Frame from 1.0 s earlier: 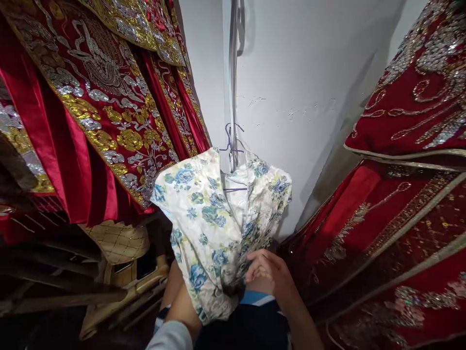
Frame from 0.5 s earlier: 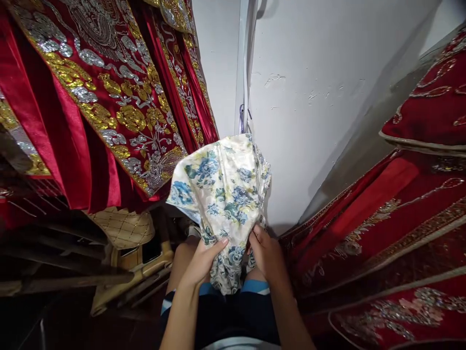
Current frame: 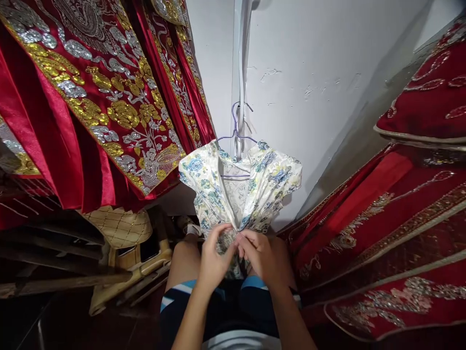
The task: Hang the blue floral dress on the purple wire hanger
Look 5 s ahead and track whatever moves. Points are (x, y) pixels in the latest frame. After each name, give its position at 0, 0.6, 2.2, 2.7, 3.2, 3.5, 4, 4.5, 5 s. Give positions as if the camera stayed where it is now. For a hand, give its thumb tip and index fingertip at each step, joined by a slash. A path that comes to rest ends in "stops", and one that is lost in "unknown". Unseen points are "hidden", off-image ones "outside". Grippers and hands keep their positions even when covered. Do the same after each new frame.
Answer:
blue floral dress: (237, 194) (228, 194) (241, 226) (230, 278) (246, 260) (243, 252) (228, 217) (231, 214) (232, 213)
left hand: (230, 238)/(228, 229) (239, 240)/(242, 243) (216, 211)/(219, 217) (231, 240)/(236, 246) (227, 274)/(231, 245) (224, 263)/(213, 271) (183, 210)/(184, 216) (192, 181)/(186, 189) (204, 153)/(206, 154)
right hand: (237, 236)/(239, 252) (242, 155)/(241, 162) (265, 217)/(258, 223) (245, 279)/(244, 271) (230, 226)/(233, 235) (245, 207)/(240, 207) (244, 173)/(246, 181) (249, 174)/(252, 182) (269, 165)/(273, 151)

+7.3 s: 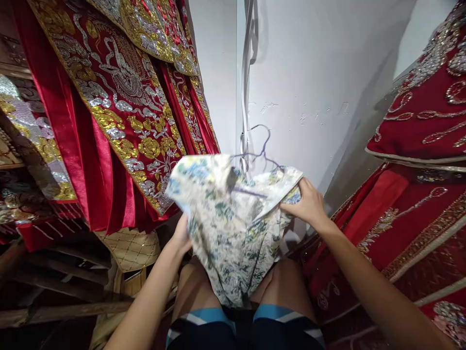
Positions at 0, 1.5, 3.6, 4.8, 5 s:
blue floral dress: (233, 222) (239, 214) (257, 264) (246, 236) (247, 239)
purple wire hanger: (258, 175) (249, 175) (249, 175) (262, 180) (262, 179)
left hand: (199, 199)/(215, 201) (245, 259)/(247, 258) (255, 235)/(259, 238) (209, 202)/(206, 204) (218, 186)/(217, 189)
right hand: (279, 201)/(287, 182) (244, 257)/(244, 271) (255, 245)/(238, 249) (272, 200)/(277, 205) (271, 208)/(272, 211)

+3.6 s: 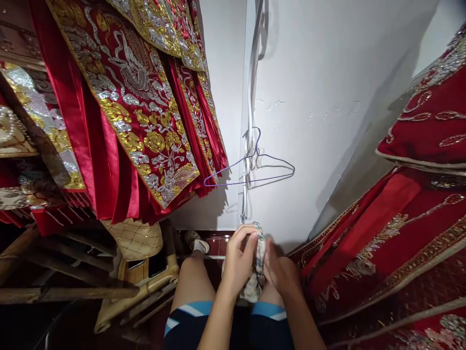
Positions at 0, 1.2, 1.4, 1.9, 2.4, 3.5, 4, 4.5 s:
blue floral dress: (255, 261) (245, 233) (246, 235) (248, 240) (250, 236) (241, 236) (262, 220) (253, 219)
purple wire hanger: (251, 169) (264, 177) (264, 177) (265, 178) (268, 175) (260, 175) (257, 161) (252, 162)
left hand: (254, 233)/(259, 235) (211, 197)/(207, 199) (220, 181)/(218, 185) (194, 199)/(195, 202) (203, 176)/(206, 176) (227, 168)/(223, 172) (216, 169)/(215, 176) (208, 178)/(207, 183)
right hand: (254, 242)/(238, 245) (274, 198)/(279, 203) (273, 207)/(273, 209) (278, 204)/(280, 209) (282, 205)/(282, 209) (281, 207)/(276, 190) (300, 181)/(288, 185) (306, 184)/(290, 186)

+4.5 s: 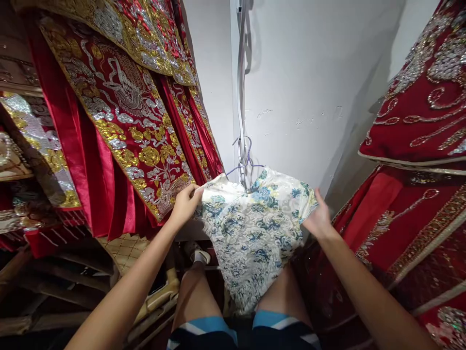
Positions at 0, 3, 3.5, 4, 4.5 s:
blue floral dress: (251, 226) (238, 221) (233, 235) (229, 228) (242, 220)
purple wire hanger: (246, 170) hidden (245, 182) stops
right hand: (299, 188)/(285, 191) (284, 256)/(264, 258) (258, 250)/(261, 261) (252, 248)/(252, 260) (244, 254)/(241, 266)

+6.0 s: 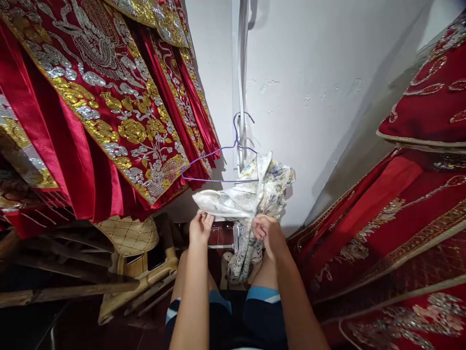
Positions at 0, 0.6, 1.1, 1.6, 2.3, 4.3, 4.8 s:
blue floral dress: (255, 204) (245, 247) (243, 248) (231, 217) (241, 226) (178, 273) (229, 203)
purple wire hanger: (232, 162) (232, 162) (232, 162) (232, 162) (248, 167) (188, 227) (240, 154)
left hand: (200, 202)/(198, 207) (242, 222)/(246, 220) (207, 269)/(202, 278) (189, 204)/(192, 206) (208, 174)/(213, 165) (233, 189)/(233, 193) (219, 226)/(216, 219)
right hand: (252, 216)/(253, 226) (233, 259)/(229, 239) (261, 202)/(251, 194) (267, 184)/(266, 185) (274, 191)/(272, 182) (249, 220)/(242, 182) (273, 181)/(276, 152)

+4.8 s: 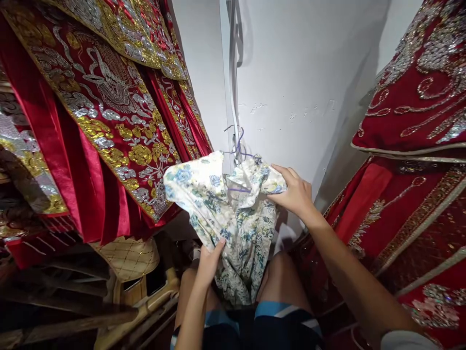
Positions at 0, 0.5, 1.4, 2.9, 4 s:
blue floral dress: (232, 216) (236, 225) (240, 214) (252, 240) (226, 242)
purple wire hanger: (238, 169) (236, 179) stops
left hand: (223, 239)/(219, 232) (232, 261)/(230, 250) (255, 266)/(261, 268) (207, 232)/(210, 235) (190, 236)/(189, 240)
right hand: (270, 192)/(271, 165) (253, 249)/(254, 272) (248, 189)/(250, 201) (277, 239)/(282, 257) (251, 192)/(249, 194)

